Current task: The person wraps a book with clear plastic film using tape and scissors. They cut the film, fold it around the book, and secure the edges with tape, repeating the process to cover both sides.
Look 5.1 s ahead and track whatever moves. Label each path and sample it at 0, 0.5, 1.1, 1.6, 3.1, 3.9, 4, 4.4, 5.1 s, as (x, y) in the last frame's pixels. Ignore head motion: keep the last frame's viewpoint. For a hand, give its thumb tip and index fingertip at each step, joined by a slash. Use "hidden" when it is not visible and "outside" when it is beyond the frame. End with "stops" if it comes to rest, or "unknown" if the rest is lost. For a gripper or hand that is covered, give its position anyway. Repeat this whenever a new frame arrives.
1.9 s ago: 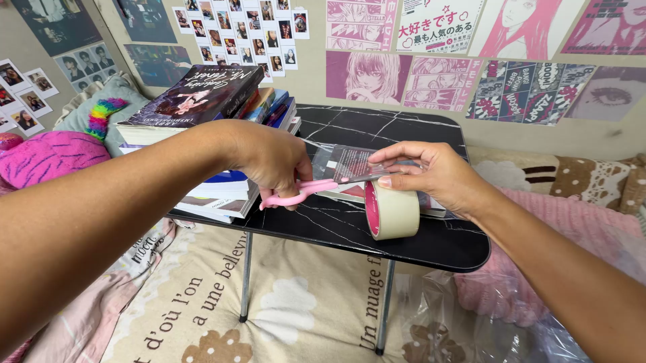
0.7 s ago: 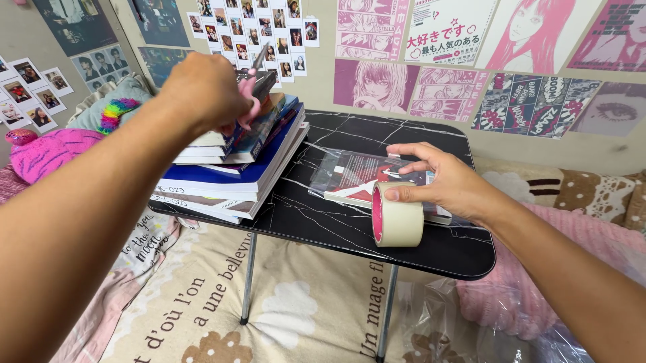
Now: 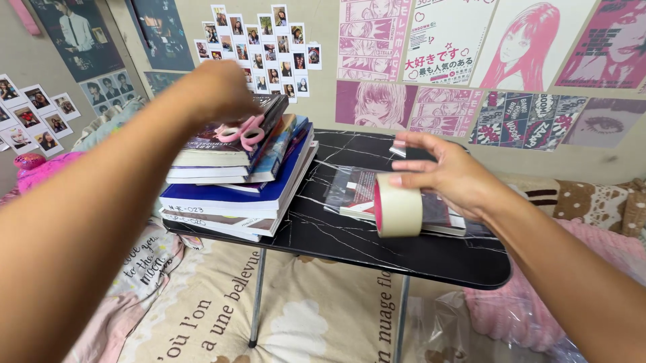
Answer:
roll of clear tape with pink core: (399, 205) (319, 91) (212, 104) stops
paperback book in clear plastic film: (389, 198) (389, 198) (389, 198) (389, 198) (415, 196) (413, 184) stops
small cut strip of clear tape: (399, 147) (384, 145) (366, 142) (401, 187) (399, 169) (410, 153) (417, 156) hidden hidden
left hand: (256, 116)/(237, 116) (319, 122)/(302, 99) (280, 94)/(276, 84) (397, 180)/(392, 171) (387, 199)/(397, 166) (410, 175)/(402, 147) (411, 175)/(400, 159) (392, 200)/(389, 204) (384, 201)/(395, 207)
right hand: (396, 180)/(395, 138) (346, 72)/(351, 54) (407, 112)/(387, 122) (438, 142)/(413, 149) (426, 203)/(429, 186) (416, 222)/(420, 185) (415, 223)/(420, 183) stops

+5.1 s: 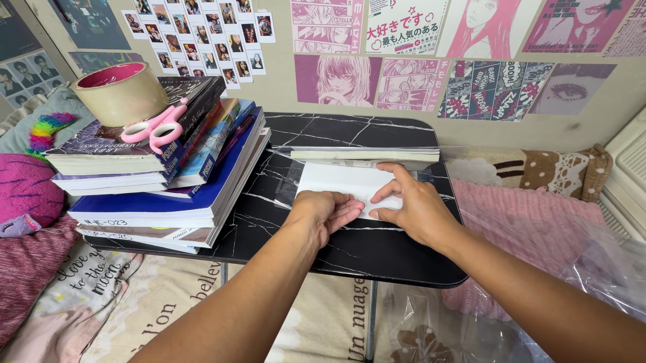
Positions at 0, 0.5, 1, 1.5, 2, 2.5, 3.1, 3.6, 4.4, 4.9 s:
paperback book in clear plastic film: (364, 171) (364, 171) (364, 172) (365, 172) (364, 174) (367, 173) (365, 175) (362, 183) (361, 190) (359, 197)
left hand: (340, 194)/(352, 199) (341, 195)/(349, 201) (339, 195)/(349, 202) (329, 196)/(334, 197) (344, 246)/(352, 202) (333, 236)/(339, 202) (360, 227)/(358, 214) (332, 230)/(343, 214) (320, 243)/(324, 235) (212, 119)/(196, 130)
right hand: (374, 215)/(377, 167) (372, 216)/(373, 168) (372, 212)/(367, 166) (374, 214)/(370, 165) (373, 215)/(369, 167) (374, 215)/(370, 166) (374, 213)/(369, 170) (396, 219)/(377, 215) (393, 237)/(394, 226) (269, 154)/(268, 154)

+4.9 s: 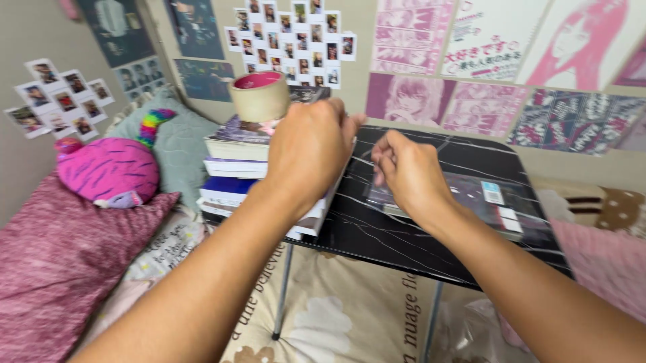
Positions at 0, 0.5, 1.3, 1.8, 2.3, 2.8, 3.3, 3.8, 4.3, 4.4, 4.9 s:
roll of clear tape with pink core: (259, 96) (277, 94) (425, 75) (504, 129) (512, 162) (518, 181) (518, 196) (528, 196) (519, 196) (520, 199) (523, 203)
left hand: (358, 122)/(338, 129) (257, 106)/(260, 88) (438, 99)/(417, 25) (511, 157)/(514, 102) (562, 156)/(513, 125) (571, 183)/(516, 149) (537, 142)/(526, 167) (567, 179)/(546, 192) (549, 185)/(540, 193) (542, 177)/(536, 195) (542, 189)/(542, 189)
right hand: (382, 157)/(379, 157) (290, 111)/(282, 75) (443, 122)/(451, 104) (522, 164)/(517, 156) (552, 202)/(547, 192) (546, 220)/(520, 192) (615, 198)/(533, 182) (552, 184)/(527, 173) (548, 184)/(539, 155) (554, 185)/(539, 150) (551, 183)/(532, 155)

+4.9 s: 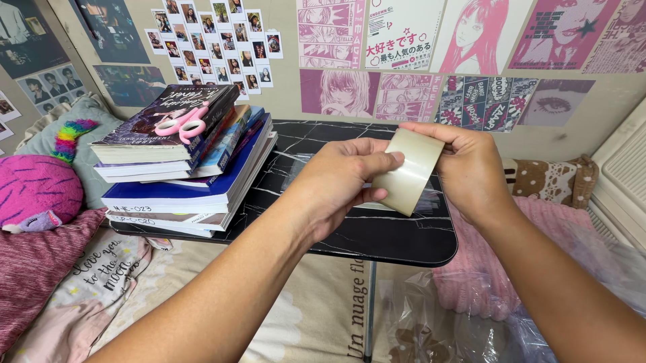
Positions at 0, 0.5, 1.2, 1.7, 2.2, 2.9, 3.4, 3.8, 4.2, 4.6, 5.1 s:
roll of clear tape with pink core: (408, 171) (408, 172) (398, 179) (403, 171) (403, 168) (397, 161) (392, 171) stops
left hand: (398, 154)/(405, 155) (401, 160)/(406, 161) (394, 137)/(399, 166) (387, 159)/(395, 169) (385, 163)/(391, 169) (378, 155)/(380, 142) (380, 166)/(373, 158) (382, 165)/(375, 157) (375, 163)/(375, 151) (369, 161)/(362, 157) (355, 161)/(360, 153)
right hand: (421, 149)/(403, 127) (416, 154)/(403, 137) (418, 150)/(398, 124) (417, 147)/(403, 120) (413, 150)/(403, 122) (421, 130)/(400, 133) (412, 133)/(396, 142) (412, 134)/(397, 141) (414, 135)/(402, 143) (411, 130)/(398, 141) (397, 158)/(384, 148)

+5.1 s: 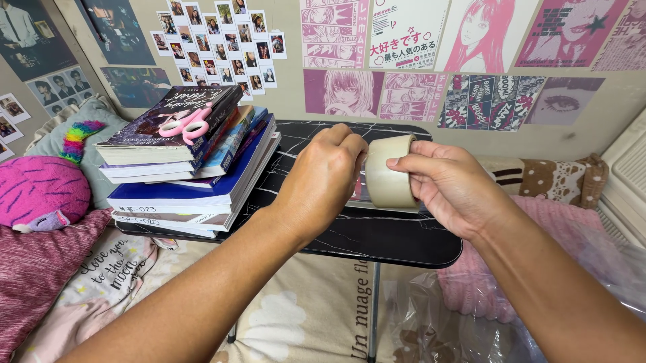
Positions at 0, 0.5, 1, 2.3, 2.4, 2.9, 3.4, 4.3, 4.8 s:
roll of clear tape with pink core: (391, 172) (394, 173) (391, 176) (374, 190) (376, 187) (375, 187) (375, 208) (371, 220) (367, 217)
left hand: (356, 162)/(360, 154) (366, 173)/(360, 155) (363, 164)/(361, 156) (354, 154)/(350, 157) (354, 152)/(350, 157) (357, 152)/(351, 155) (352, 177)/(352, 164) (358, 174)/(350, 176) (356, 166)/(348, 171)
right hand: (398, 159)/(384, 148) (390, 161)/(382, 154) (393, 158)/(386, 156) (375, 188)/(378, 154) (377, 187)/(379, 151) (373, 186)/(378, 149) (378, 185)/(371, 176) (373, 194)/(364, 194) (366, 198)/(370, 168)

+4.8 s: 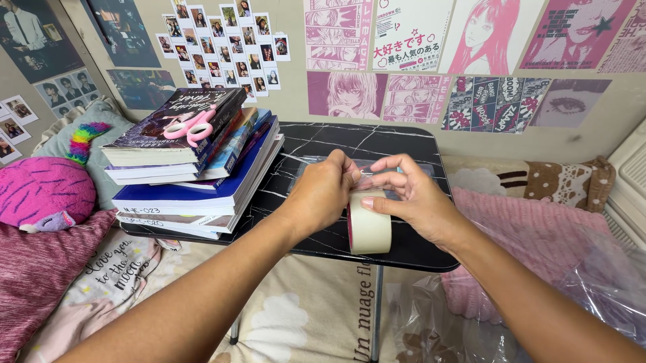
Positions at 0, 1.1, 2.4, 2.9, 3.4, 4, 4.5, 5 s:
pink-handled scissors: (195, 123) (195, 123) (195, 123) (202, 122) (199, 122) (255, 179) (270, 188) (285, 187)
roll of clear tape with pink core: (369, 222) (365, 214) (358, 210) stops
left hand: (358, 171)/(350, 175) (355, 158)/(351, 162) (272, 119)/(271, 119) (203, 127)/(172, 121) (191, 140)/(168, 135) (243, 202)/(234, 203) (248, 211)/(243, 206) (266, 205)/(260, 203)
right hand: (368, 203)/(372, 173) (362, 181)/(363, 165) (354, 184)/(351, 160) (354, 181)/(348, 159) (355, 180)/(349, 157) (359, 184)/(350, 159) stops

